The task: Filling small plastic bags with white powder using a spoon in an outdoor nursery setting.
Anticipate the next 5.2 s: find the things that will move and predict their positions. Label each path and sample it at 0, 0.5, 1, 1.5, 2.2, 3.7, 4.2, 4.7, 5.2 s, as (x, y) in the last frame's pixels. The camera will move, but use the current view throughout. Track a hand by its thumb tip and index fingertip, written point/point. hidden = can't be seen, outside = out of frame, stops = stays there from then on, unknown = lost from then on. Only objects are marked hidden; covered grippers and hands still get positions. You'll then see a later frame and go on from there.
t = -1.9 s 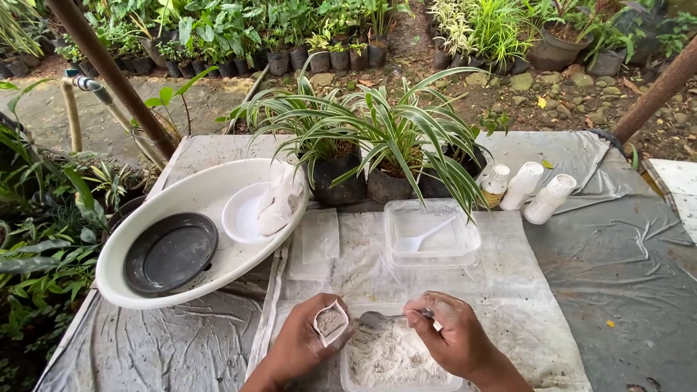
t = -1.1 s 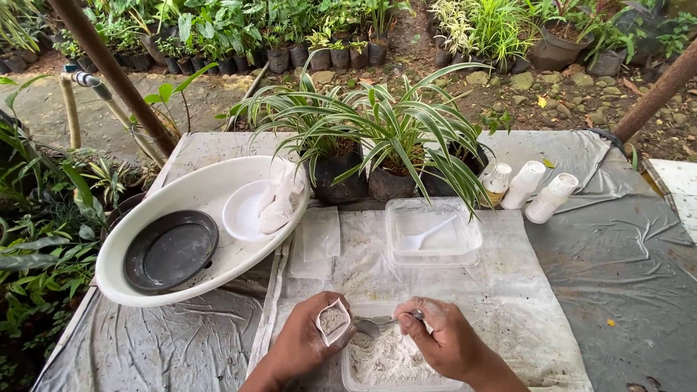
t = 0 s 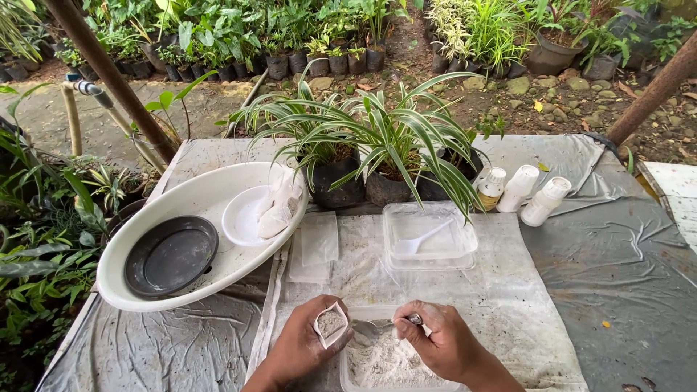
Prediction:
metal spoon: (387, 326) (388, 328) (388, 327) (386, 324) (385, 324) (404, 314) (387, 324) (387, 324) (418, 310)
right hand: (398, 323)/(396, 329) (399, 325)/(397, 330) (398, 327)/(396, 325) (396, 326)/(396, 326) (393, 325)/(396, 324) (432, 321)/(421, 324) (398, 320)/(397, 318) (395, 316)/(396, 323) (444, 291)/(438, 300)

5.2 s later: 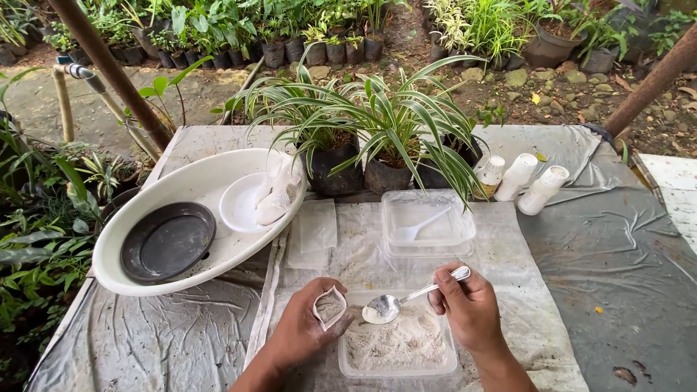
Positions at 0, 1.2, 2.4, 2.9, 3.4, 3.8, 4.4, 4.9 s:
metal spoon: (416, 294) (372, 316) (419, 309) (383, 315) (384, 315) (397, 302) (419, 296) (419, 294)
right hand: (441, 276)/(435, 285) (394, 331)/(386, 330) (438, 308)/(432, 312) (393, 315)/(392, 317) (394, 311)/(392, 311) (412, 295)/(408, 309) (449, 274)/(444, 281) (452, 271)/(448, 280)

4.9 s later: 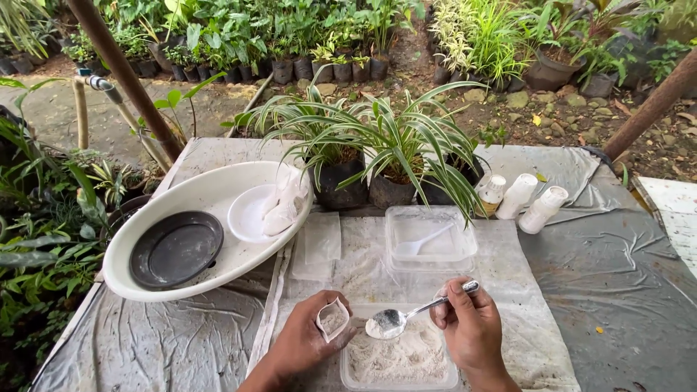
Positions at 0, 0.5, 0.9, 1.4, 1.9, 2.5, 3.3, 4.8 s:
small plastic bag of white powder: (332, 320) (332, 321) (333, 321) (330, 320) (332, 319) (332, 320) (327, 323) (313, 333)
metal spoon: (421, 308) (423, 311) (421, 311) (398, 306) (363, 332) (398, 327) (441, 327) (441, 327)
left hand: (356, 329)/(349, 315) (356, 330)/(349, 315) (358, 327)/(348, 318) (357, 331)/(349, 309) (353, 334)/(349, 308) (355, 341)/(349, 305) (330, 301)/(333, 305) (294, 319)/(300, 315)
right hand: (454, 286)/(450, 295) (456, 290)/(450, 293) (454, 290)/(450, 296) (425, 298)/(417, 305) (371, 355)/(369, 353) (417, 343)/(412, 335) (462, 321)/(462, 330) (343, 325)/(340, 331)

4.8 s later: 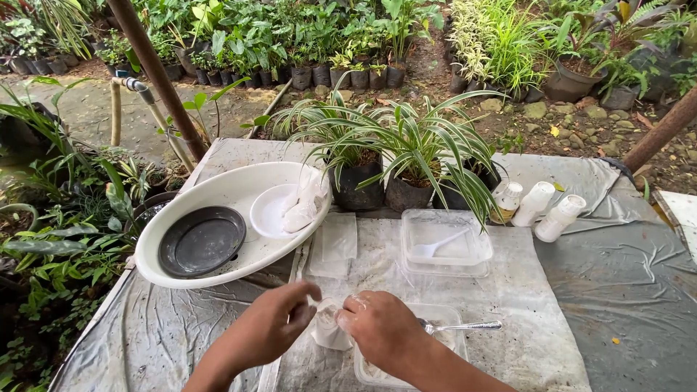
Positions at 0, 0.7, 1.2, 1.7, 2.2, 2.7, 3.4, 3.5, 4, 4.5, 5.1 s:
small plastic bag of white powder: (329, 327) (329, 325) (333, 329) (333, 329) (334, 330) (332, 321) (331, 328) (339, 330) (340, 310) (349, 316) (348, 316)
metal spoon: (455, 327) (455, 327) (455, 327) (455, 327) (455, 327) (455, 327) (455, 327) (455, 327) (455, 327) (455, 327) (431, 319)
left hand: (312, 311)/(317, 308) (300, 322)/(308, 333) (307, 326)/(309, 335) (304, 323)/(306, 336) (308, 320)/(313, 334) (311, 314)/(311, 323) (314, 313)/(321, 289) (330, 338)/(302, 273) (348, 327)/(340, 293) (369, 318)/(360, 312) (371, 321)/(362, 306)
right hand: (357, 321)/(355, 327) (359, 319)/(356, 327) (360, 317)/(356, 324) (367, 319)/(354, 322) (365, 320)/(354, 324) (365, 313)/(351, 314) (344, 322)/(347, 317) (346, 321)/(349, 320) (339, 334)/(343, 334) (465, 329)/(477, 311) (434, 315)/(431, 311)

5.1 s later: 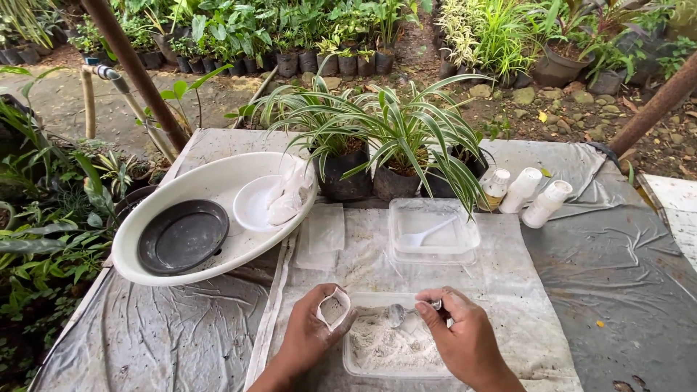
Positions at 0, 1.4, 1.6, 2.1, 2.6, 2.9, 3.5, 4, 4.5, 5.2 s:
metal spoon: (415, 310) (386, 306) (384, 301) (385, 304) (387, 304) (387, 305) (387, 306) (405, 299) (412, 299) (415, 296)
left hand: (357, 313)/(348, 298) (355, 322)/(355, 296) (354, 321)/(355, 296) (360, 319)/(347, 299) (359, 326)/(348, 299) (355, 336)/(350, 297) (360, 325)/(350, 307) (355, 335)/(348, 300) (348, 340)/(350, 291) (358, 327)/(352, 300)
right hand: (420, 306)/(417, 301) (399, 301)/(397, 302) (395, 293)/(393, 298) (401, 300)/(398, 303) (401, 299)/(398, 303) (402, 301)/(399, 306) (397, 303)/(395, 308) (420, 286)/(415, 294) (434, 278)/(426, 289) (443, 274)/(436, 284)

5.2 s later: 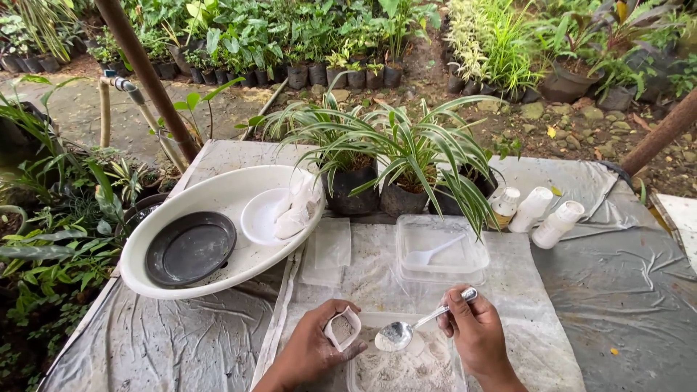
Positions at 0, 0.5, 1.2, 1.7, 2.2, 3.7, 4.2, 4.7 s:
metal spoon: (426, 318) (430, 311) (387, 326) (378, 337) (429, 334) (420, 310) (370, 343) (406, 340)
right hand: (454, 294)/(446, 304) (465, 292)/(459, 302) (408, 335)/(401, 333) (395, 352)/(391, 350) (440, 331)/(438, 338) (455, 294)/(449, 300) (376, 366)/(375, 362) (420, 351)/(419, 341)

